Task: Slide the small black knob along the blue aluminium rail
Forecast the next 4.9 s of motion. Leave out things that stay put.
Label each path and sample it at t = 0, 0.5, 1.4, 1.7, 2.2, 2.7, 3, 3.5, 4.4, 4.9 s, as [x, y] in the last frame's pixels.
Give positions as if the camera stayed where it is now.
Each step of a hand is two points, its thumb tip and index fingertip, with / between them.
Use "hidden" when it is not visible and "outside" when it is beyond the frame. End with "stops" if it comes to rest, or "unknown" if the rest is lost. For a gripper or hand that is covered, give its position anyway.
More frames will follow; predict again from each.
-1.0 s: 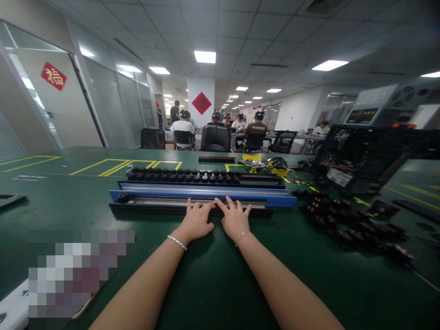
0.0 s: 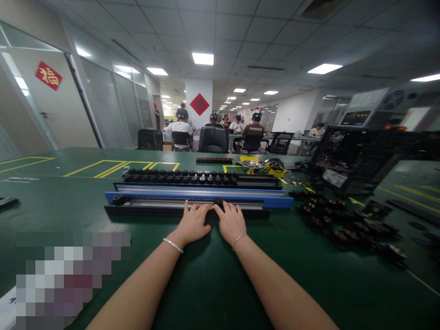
small black knob: [219, 203] [222, 202] [226, 202] [228, 203] [232, 202] [236, 202] [238, 202] [241, 202] [246, 203] [248, 203]
right hand: [221, 216]/[214, 205] [223, 217]/[218, 205] [225, 217]/[221, 204] [227, 217]/[223, 204] [230, 216]/[226, 204] [234, 215]/[230, 205] [236, 215]/[232, 205] [239, 214]/[236, 205] [243, 215]/[241, 206] [245, 214]/[242, 206]

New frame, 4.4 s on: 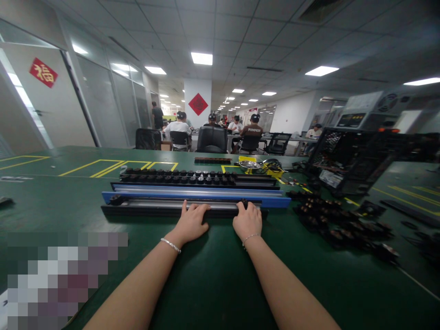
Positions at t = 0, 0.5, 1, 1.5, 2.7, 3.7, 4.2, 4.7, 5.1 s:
small black knob: [244, 203] [246, 203] [250, 204] [253, 204] [260, 204] [268, 204] [286, 209] [358, 247] hidden
left hand: [205, 224]/[211, 209] [205, 224]/[211, 209] [205, 224]/[211, 209] [205, 224]/[211, 209] [205, 224]/[211, 209] [205, 224]/[211, 210] [204, 223]/[211, 209] [204, 222]/[210, 210] [200, 213]/[203, 201]
right hand: [241, 215]/[239, 206] [243, 214]/[240, 206] [246, 214]/[244, 206] [249, 214]/[247, 206] [253, 215]/[253, 203] [264, 213]/[262, 203] [278, 212]/[276, 206] [343, 244]/[352, 240] [287, 222]/[286, 209]

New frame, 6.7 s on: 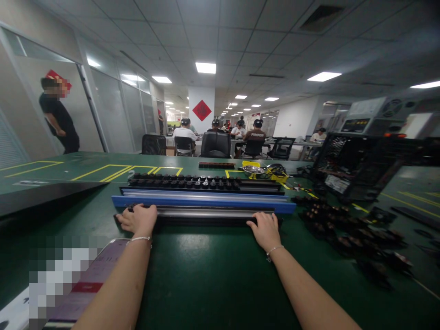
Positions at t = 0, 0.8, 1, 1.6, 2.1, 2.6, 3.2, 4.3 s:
small black knob: [136, 208] [142, 208] [142, 208] [148, 207] [151, 207] [154, 206] [158, 206] [167, 205]
left hand: [152, 206]/[142, 205] [161, 208]/[150, 204] [161, 208]/[150, 204] [165, 208]/[156, 205] [167, 207]/[160, 204] [169, 207]/[161, 204] [171, 207]/[167, 203] [177, 207]/[175, 204]

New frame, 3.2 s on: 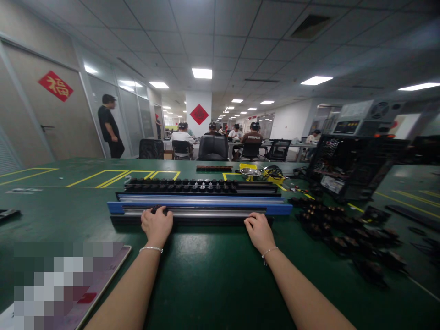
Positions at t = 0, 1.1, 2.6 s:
small black knob: [155, 211] [164, 210] [175, 210]
left hand: [168, 211]/[164, 208] [174, 212]/[172, 208] [184, 213]/[186, 211]

